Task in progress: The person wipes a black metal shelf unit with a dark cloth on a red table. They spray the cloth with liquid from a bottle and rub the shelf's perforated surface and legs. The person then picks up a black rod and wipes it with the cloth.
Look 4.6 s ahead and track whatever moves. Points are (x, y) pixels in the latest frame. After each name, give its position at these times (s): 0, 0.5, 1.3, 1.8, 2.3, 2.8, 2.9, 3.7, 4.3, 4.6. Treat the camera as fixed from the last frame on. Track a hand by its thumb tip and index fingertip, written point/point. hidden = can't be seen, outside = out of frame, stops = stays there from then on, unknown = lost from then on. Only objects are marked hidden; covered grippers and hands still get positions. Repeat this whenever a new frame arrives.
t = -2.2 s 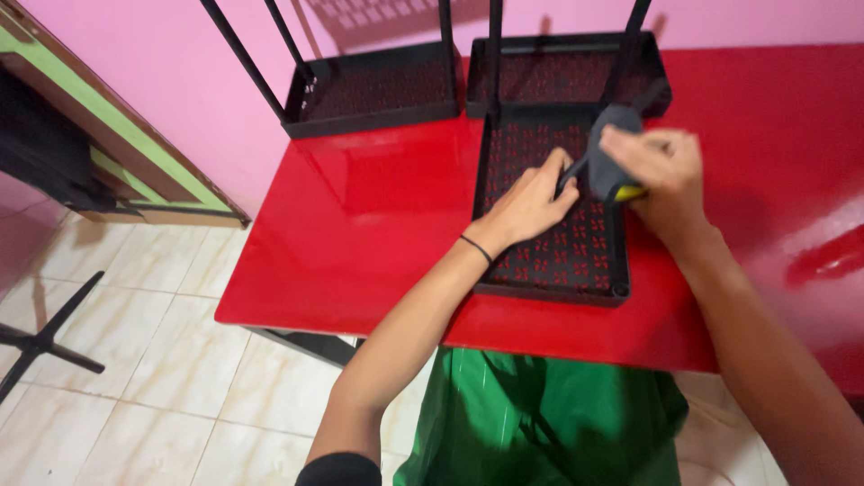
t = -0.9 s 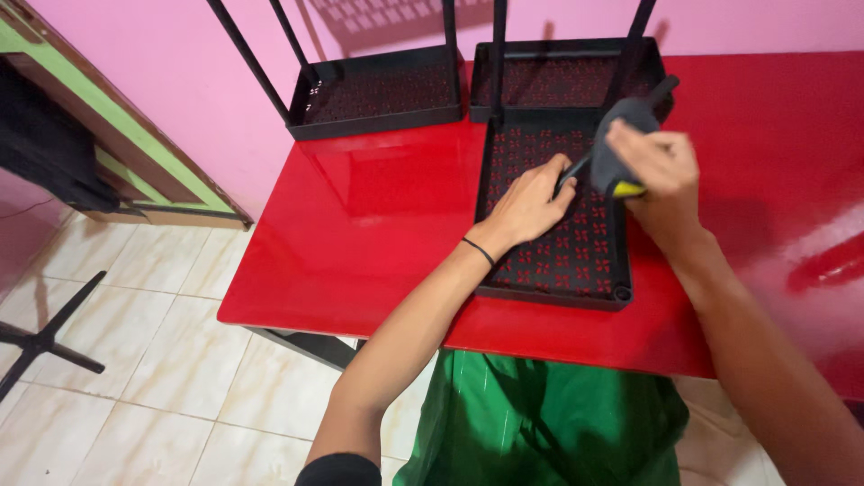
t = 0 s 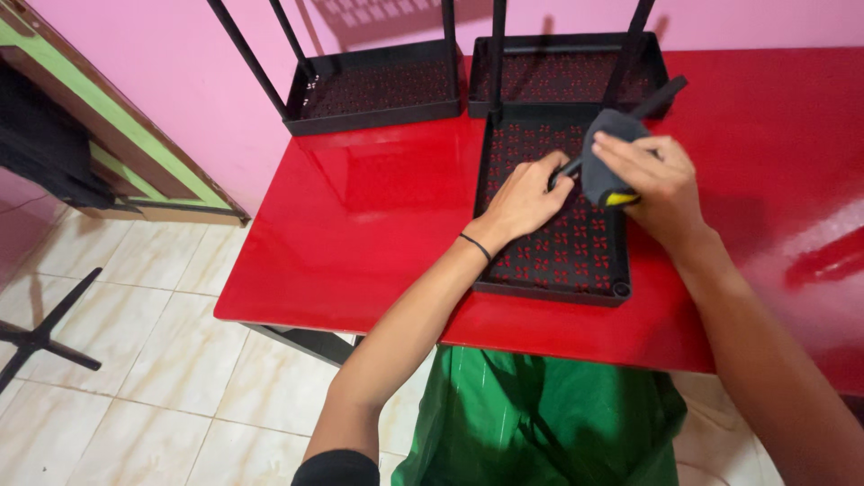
dark grey cloth with yellow underside: (609, 158) (620, 141) (641, 130) (614, 143) (608, 153) (616, 154) (616, 152) (611, 150) (618, 142) (613, 149)
left hand: (567, 177)/(567, 172) (573, 179)/(567, 164) (571, 172)/(567, 168) (576, 179)/(569, 163) (578, 172)/(571, 154) (569, 182)/(565, 161) (572, 182)/(564, 162) (574, 176)/(563, 157) (583, 184)/(573, 168) (581, 180)/(575, 162)
right hand: (612, 182)/(600, 147) (615, 164)/(609, 128) (647, 146)/(644, 104) (613, 166)/(610, 133) (611, 173)/(598, 144) (616, 177)/(604, 142) (619, 170)/(614, 134) (616, 173)/(601, 138) (612, 168)/(606, 131) (618, 176)/(601, 137)

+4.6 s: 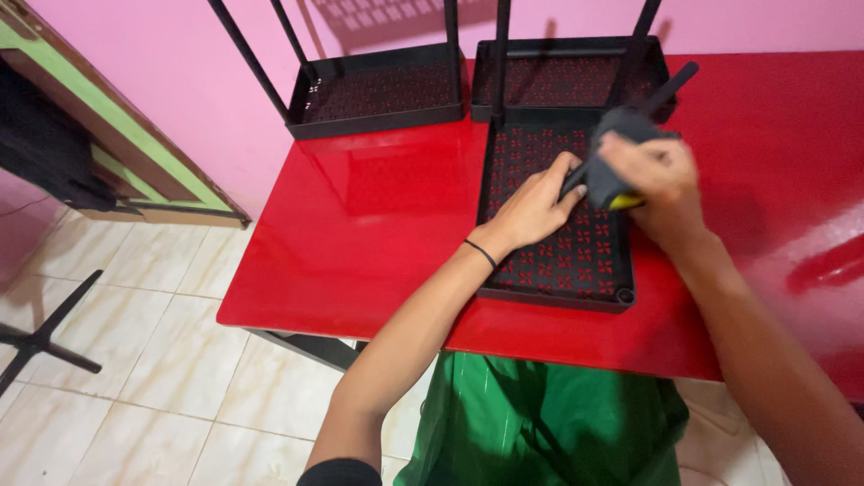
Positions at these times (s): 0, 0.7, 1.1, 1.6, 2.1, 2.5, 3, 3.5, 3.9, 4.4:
dark grey cloth with yellow underside: (616, 158) (613, 157) (632, 136) (611, 159) (617, 148) (609, 165) (611, 162) (626, 146) (618, 155) (612, 166)
black rod: (628, 130) (631, 120) (629, 121) (628, 117) (634, 116) (637, 121) (636, 115) (656, 105) (644, 112) (638, 118)
left hand: (584, 188)/(578, 171) (585, 184)/(574, 168) (581, 179)/(575, 172) (589, 186)/(572, 179) (587, 188)/(577, 175) (584, 180)/(579, 180) (591, 189)/(587, 178) (588, 174)/(585, 171) (580, 173)/(579, 201) (576, 166)/(578, 205)
right hand: (621, 185)/(604, 146) (617, 179)/(607, 148) (630, 154)/(632, 124) (612, 182)/(602, 149) (609, 172)/(610, 135) (613, 192)/(601, 155) (620, 181)/(599, 151) (633, 171)/(622, 140) (626, 176)/(615, 146) (629, 184)/(609, 155)

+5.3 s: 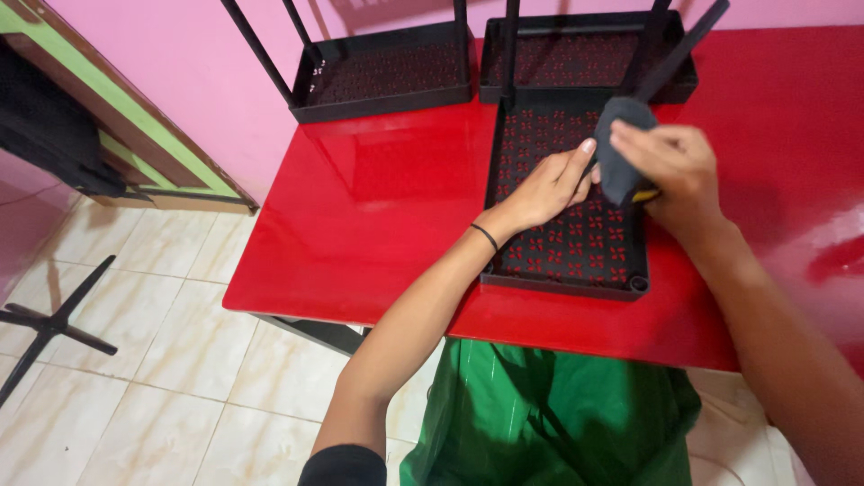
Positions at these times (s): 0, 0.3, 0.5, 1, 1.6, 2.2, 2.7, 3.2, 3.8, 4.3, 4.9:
dark grey cloth with yellow underside: (625, 150) (625, 143) (621, 154) (622, 152) (620, 150) (623, 146) (633, 140) (645, 120) (652, 121) (642, 121) (662, 124)
black rod: (649, 92) (649, 88) (648, 88) (649, 82) (646, 84) (648, 83) (653, 79) (664, 77) (673, 84) (674, 78) (696, 84)
left hand: (588, 141)/(588, 184) (587, 142)/(588, 183) (586, 139)/(587, 182) (583, 137)/(584, 180) (591, 142)/(590, 175) (601, 166)/(593, 148) (593, 161)/(595, 151) (591, 160)/(590, 144) (589, 160)/(586, 139) (583, 157)/(590, 129) (606, 158)/(606, 186)
right hand: (631, 169)/(616, 139) (630, 165)/(619, 130) (626, 175)/(607, 140) (625, 177)/(608, 140) (624, 179)/(608, 142) (623, 179)/(612, 134) (641, 173)/(620, 128) (644, 154)/(632, 117) (652, 139)/(650, 102) (646, 150)/(641, 100) (659, 133)/(657, 104)

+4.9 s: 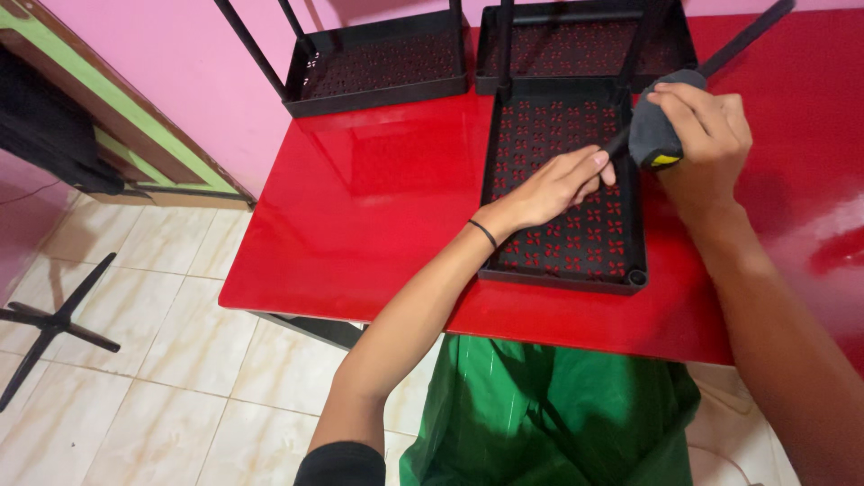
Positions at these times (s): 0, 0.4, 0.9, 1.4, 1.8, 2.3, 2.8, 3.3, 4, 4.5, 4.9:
dark grey cloth with yellow underside: (660, 119) (647, 121) (655, 116) (653, 121) (661, 112) (624, 125) (678, 123) (684, 124) (632, 133) (762, 111) (625, 132)
black rod: (695, 78) (694, 75) (671, 90) (695, 75) (682, 80) (673, 84) (673, 98) (660, 100) (583, 105) (549, 130) (577, 165)
left hand: (605, 154)/(604, 183) (591, 154)/(576, 145) (594, 143)/(580, 136) (597, 147)/(593, 162) (590, 147)/(574, 144) (589, 141)/(576, 133) (601, 144)/(581, 136) (589, 134)/(558, 108) (567, 109)/(573, 110) (532, 104)/(546, 113) (587, 143)/(600, 158)
right hand: (658, 128)/(655, 99) (640, 134)/(641, 94) (657, 126)/(655, 93) (649, 134)/(642, 98) (652, 123)/(656, 89) (627, 149)/(619, 106) (693, 117)/(686, 90) (701, 125)/(692, 95) (631, 142)/(628, 109) (818, 82)/(821, 82) (625, 143)/(622, 108)

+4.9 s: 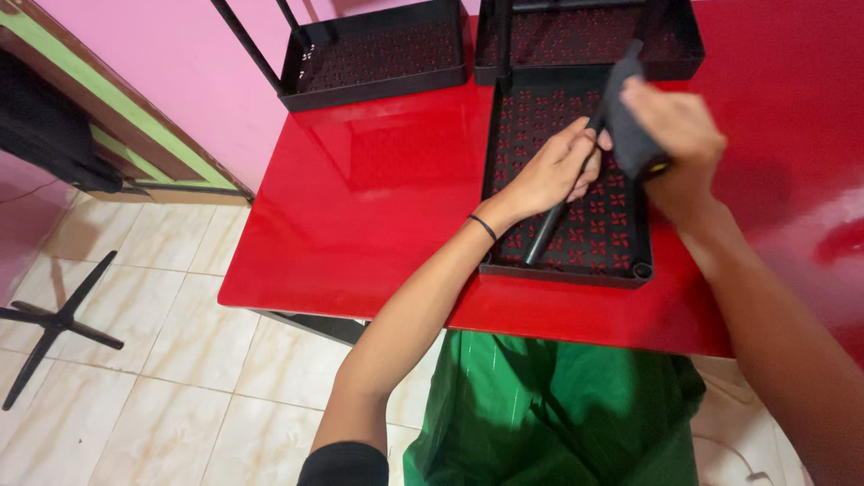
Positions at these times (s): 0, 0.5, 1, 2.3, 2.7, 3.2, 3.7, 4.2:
dark grey cloth with yellow underside: (632, 119) (633, 129) (646, 117) (660, 97) (636, 124) (649, 108) (664, 96) (652, 98)
black rod: (582, 154) (580, 168) (586, 160) (595, 130) (586, 131) (589, 127) (592, 125) (587, 132)
left hand: (592, 131)/(605, 146) (606, 147)/(602, 163) (610, 152)/(606, 158) (601, 132)/(603, 111) (595, 136)/(591, 116) (592, 135)/(585, 119) (589, 137)/(585, 119) (596, 134)/(591, 124)
right hand: (632, 130)/(629, 93) (636, 146)/(618, 109) (643, 140)/(635, 98) (651, 125)/(650, 85) (640, 138)/(619, 100) (639, 128)/(634, 89) (659, 116)/(656, 74) (650, 117)/(651, 80)

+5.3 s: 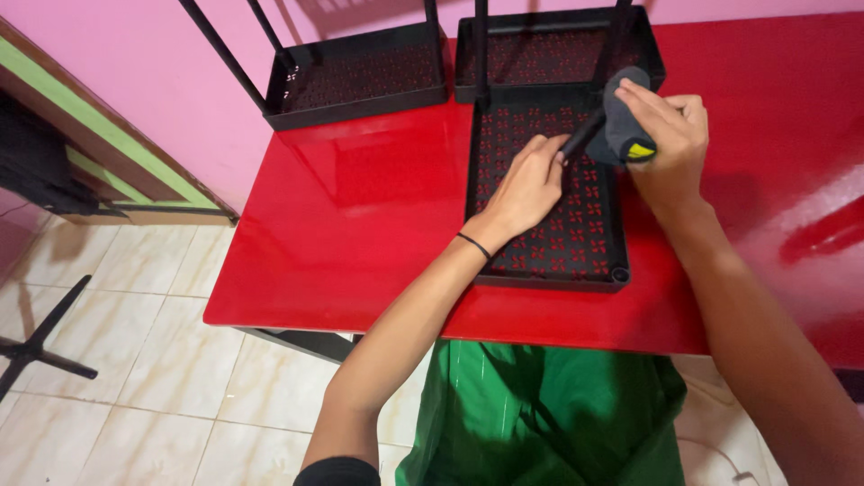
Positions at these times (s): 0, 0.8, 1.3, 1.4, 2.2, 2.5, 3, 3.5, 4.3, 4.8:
dark grey cloth with yellow underside: (625, 119) (652, 118) (722, 142) (715, 159) stops
black rod: (566, 153) (564, 146) (584, 142) (592, 141) (711, 122) (700, 125) (689, 167) (675, 190) (662, 196) (647, 185)
left hand: (560, 158)/(569, 140) (560, 160)/(571, 130) (573, 154)/(573, 115) (579, 157)/(581, 119) (584, 189)/(564, 189) (605, 256)/(585, 234) (618, 294)/(612, 277) (616, 292)/(608, 277) (610, 296)/(604, 274) (613, 294)/(602, 273)
right hand: (622, 134)/(624, 100) (673, 124)/(673, 82) (640, 127)/(636, 102) (610, 135)/(598, 125) (716, 109)/(698, 113) (698, 119)/(678, 115) (667, 168)/(652, 175) (644, 202)/(629, 206) (635, 209)/(623, 219) (632, 194)/(620, 211)

